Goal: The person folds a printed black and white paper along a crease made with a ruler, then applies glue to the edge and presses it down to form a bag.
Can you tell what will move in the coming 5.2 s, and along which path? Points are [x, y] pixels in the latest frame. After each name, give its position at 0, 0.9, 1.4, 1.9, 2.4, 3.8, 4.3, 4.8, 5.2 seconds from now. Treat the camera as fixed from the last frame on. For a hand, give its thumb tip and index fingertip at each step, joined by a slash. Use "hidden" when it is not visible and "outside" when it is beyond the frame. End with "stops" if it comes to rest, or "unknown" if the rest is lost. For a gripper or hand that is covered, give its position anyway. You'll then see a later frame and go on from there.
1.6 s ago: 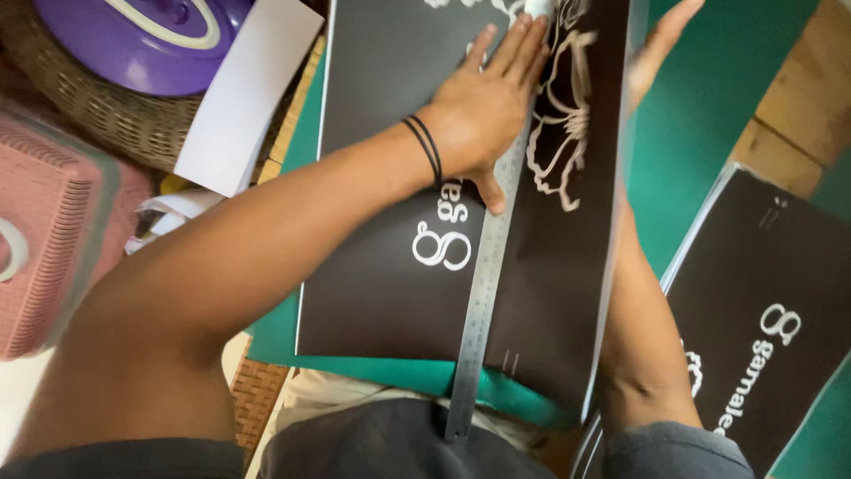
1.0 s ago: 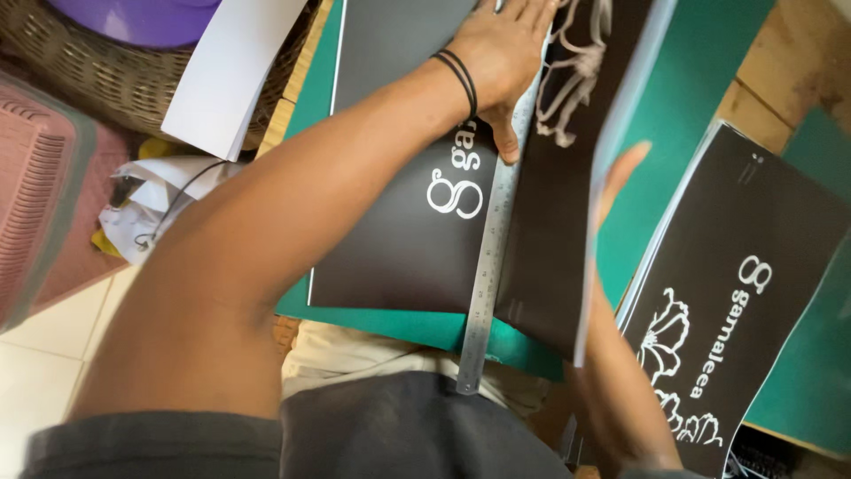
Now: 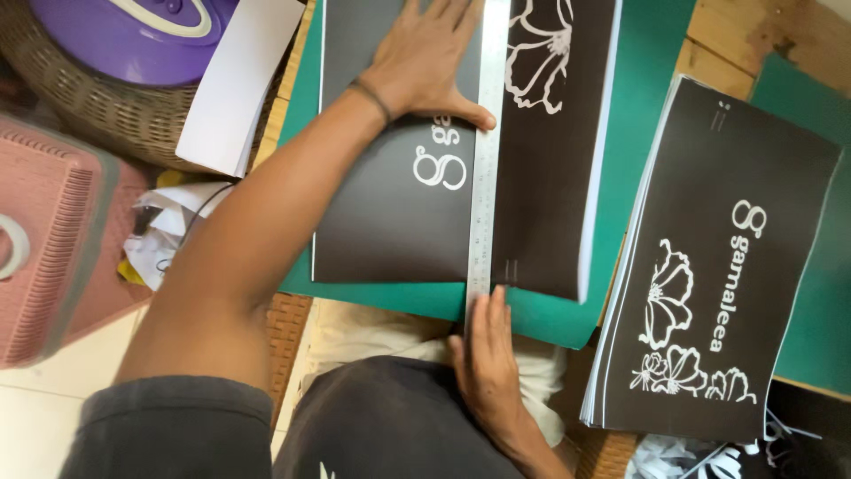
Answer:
black floral printed paper sheets: [459, 87] [467, 89] [410, 91] [418, 108] [412, 99] [398, 62] [400, 66] [392, 81] [396, 98]
steel ruler: [489, 106] [541, 328] [460, 124] [469, 130] [460, 124] [453, 75] [450, 89] [451, 106] [454, 125]
left hand: [489, 125]/outside [464, 5]/outside [467, 60]/[442, 5] [464, 130]/[463, 49] [452, 130]/outside [446, 150]/outside [445, 145]/outside stops
right hand: [452, 346]/[505, 295] [540, 301]/[531, 294] [437, 289]/[459, 232] [436, 204]/[480, 140] [448, 107]/[489, 45] unknown

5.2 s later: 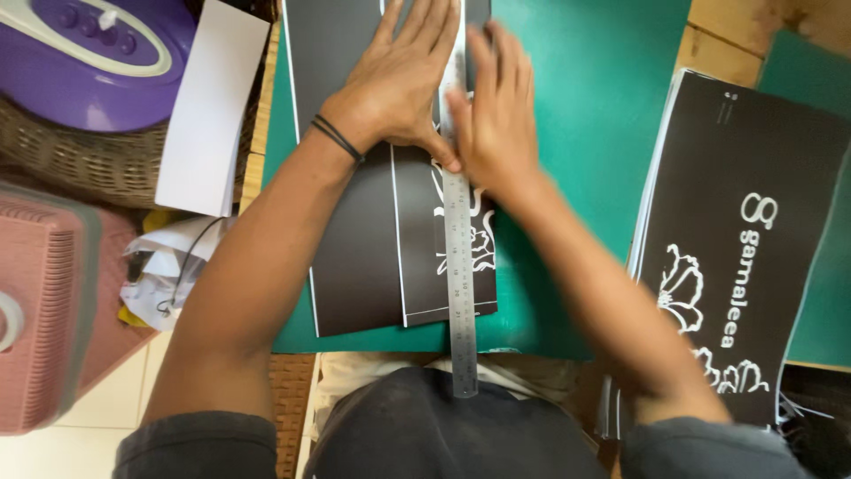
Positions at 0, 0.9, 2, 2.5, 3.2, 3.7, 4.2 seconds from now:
black floral printed paper sheets: [392, 133] [398, 135] [400, 86] [526, 200] [420, 142] [419, 135] [404, 107]
steel ruler: [456, 153] [458, 146] [563, 130] [563, 130] [563, 130] [563, 130] [504, 126]
left hand: [450, 172]/outside [454, 164]/[460, 2] [446, 273]/[527, 204] [726, 460]/outside outside [457, 12]/outside outside
right hand: [453, 77]/[482, 19] [422, 297]/[454, 197] [657, 291]/[622, 222] [610, 206]/[570, 159] [499, 274]/[514, 214] [522, 306]/[552, 249] [507, 334]/[513, 263]

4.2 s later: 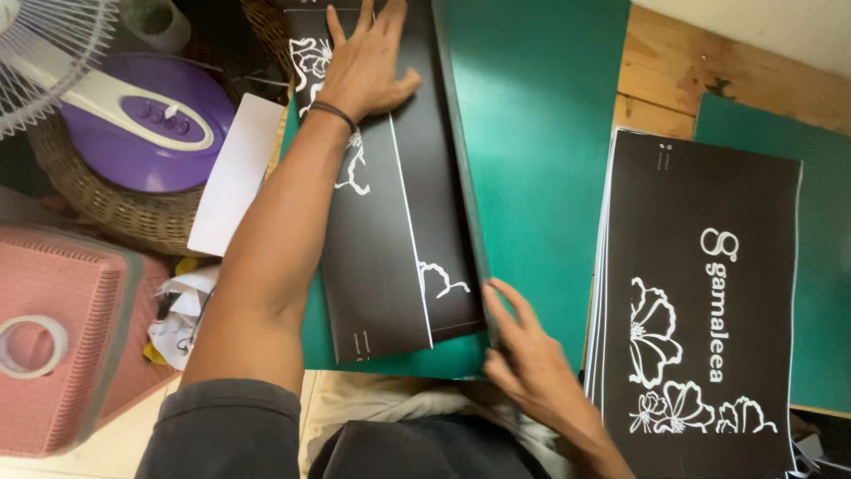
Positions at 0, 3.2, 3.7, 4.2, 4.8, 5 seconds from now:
steel ruler: [465, 166] [440, 186] stops
right hand: [494, 357]/[492, 287] [445, 301]/[461, 263] [444, 300]/[462, 263] [454, 287]/[462, 264] stops

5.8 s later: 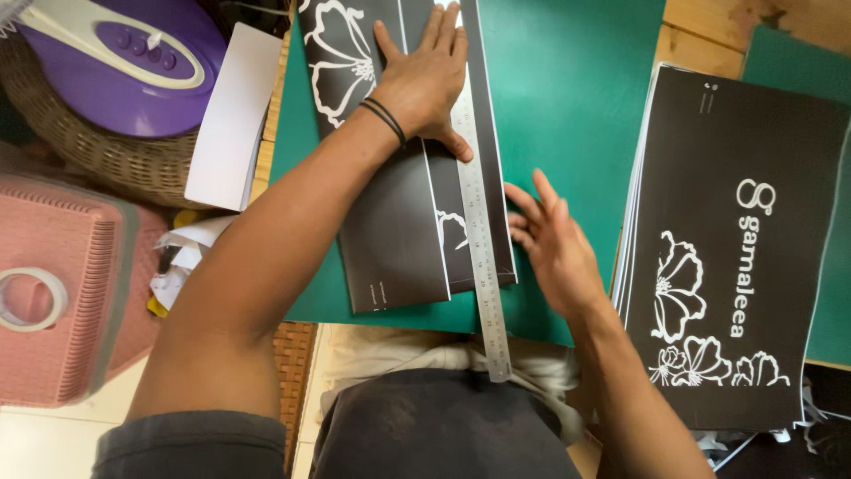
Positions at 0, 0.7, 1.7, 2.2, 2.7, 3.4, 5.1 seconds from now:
black floral printed paper sheets: [410, 120] [409, 119] [406, 121] [401, 109] [402, 114] [403, 137] [401, 110]
steel ruler: [468, 153] [469, 142] [463, 137] [461, 124] [462, 131] [476, 161] [467, 125]
left hand: [463, 169]/[454, 27] [464, 168]/[447, 17] [460, 172]/[442, 22] [457, 171]/[442, 19] [460, 170]/[444, 18] [472, 162]/[449, 50] [465, 172]/[449, 22]
right hand: [561, 204]/[530, 177] [530, 77]/[514, 57] outside unknown

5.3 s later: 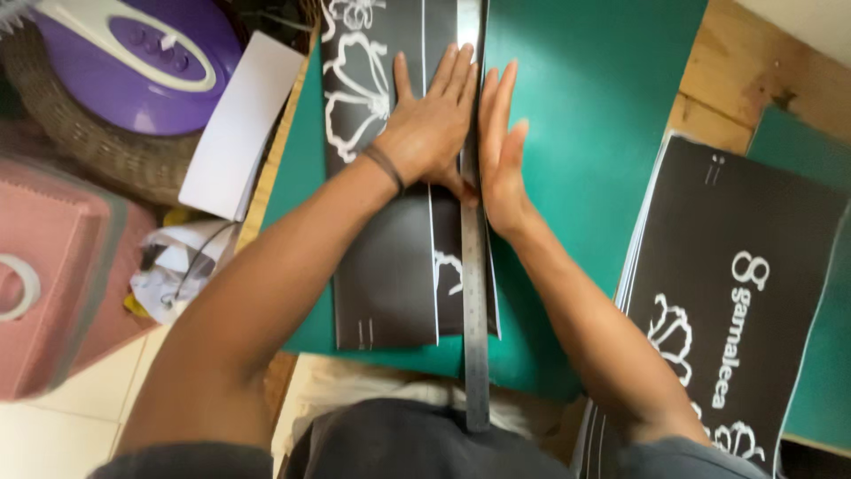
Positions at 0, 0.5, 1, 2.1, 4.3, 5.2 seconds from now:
black floral printed paper sheets: [406, 153] [423, 144] [428, 162] [414, 186] [405, 151] [415, 151]
steel ruler: [469, 180] [481, 175] [526, 197] [484, 201] [477, 162] [552, 146]
left hand: [465, 208]/[474, 61] [478, 208]/[482, 57] [490, 200]/[518, 99] [482, 208]/[493, 100] [474, 208]/[482, 76] [385, 355]/[398, 265]
right hand: [533, 119]/[514, 56] [448, 407]/[479, 344] [524, 369]/[537, 320] [493, 217]/[510, 188] unknown

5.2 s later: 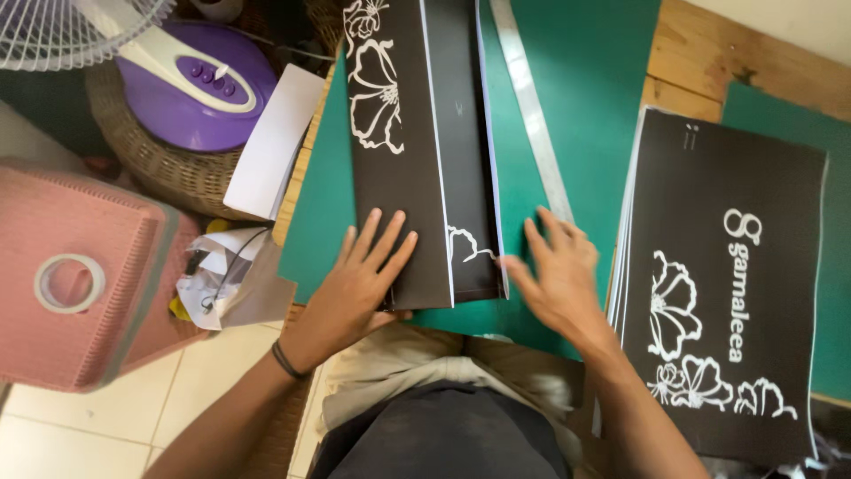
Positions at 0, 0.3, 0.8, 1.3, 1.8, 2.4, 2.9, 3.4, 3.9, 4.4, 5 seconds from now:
black floral printed paper sheets: [423, 140] [476, 170] [784, 278] [814, 309] stops
steel ruler: [537, 133] [608, 175] stops
black printed sheets with white backs: [721, 279] [721, 279] [721, 279] [721, 279] [718, 303] [728, 296] [765, 308] [762, 261] [318, 267] [340, 252] [330, 247]
left hand: [408, 324]/[415, 235] [460, 360]/[482, 290] [557, 270]/[542, 261] [552, 264]/[536, 258] [544, 260]/[540, 250] [545, 262]/[543, 248] [544, 255]/[544, 240] [532, 212]/[557, 214] [186, 260]/[179, 249] [181, 226]/[180, 219] [170, 221]/[170, 206]
right hand: [515, 260]/[531, 224] [572, 292]/[573, 250] [832, 418]/[850, 393] [636, 444]/[672, 402] [630, 433]/[664, 395] [649, 439]/[667, 395] [816, 462]/[827, 447] [573, 351]/[572, 350] [463, 234]/[431, 203] [566, 269]/[578, 230] [551, 361]/[545, 364]

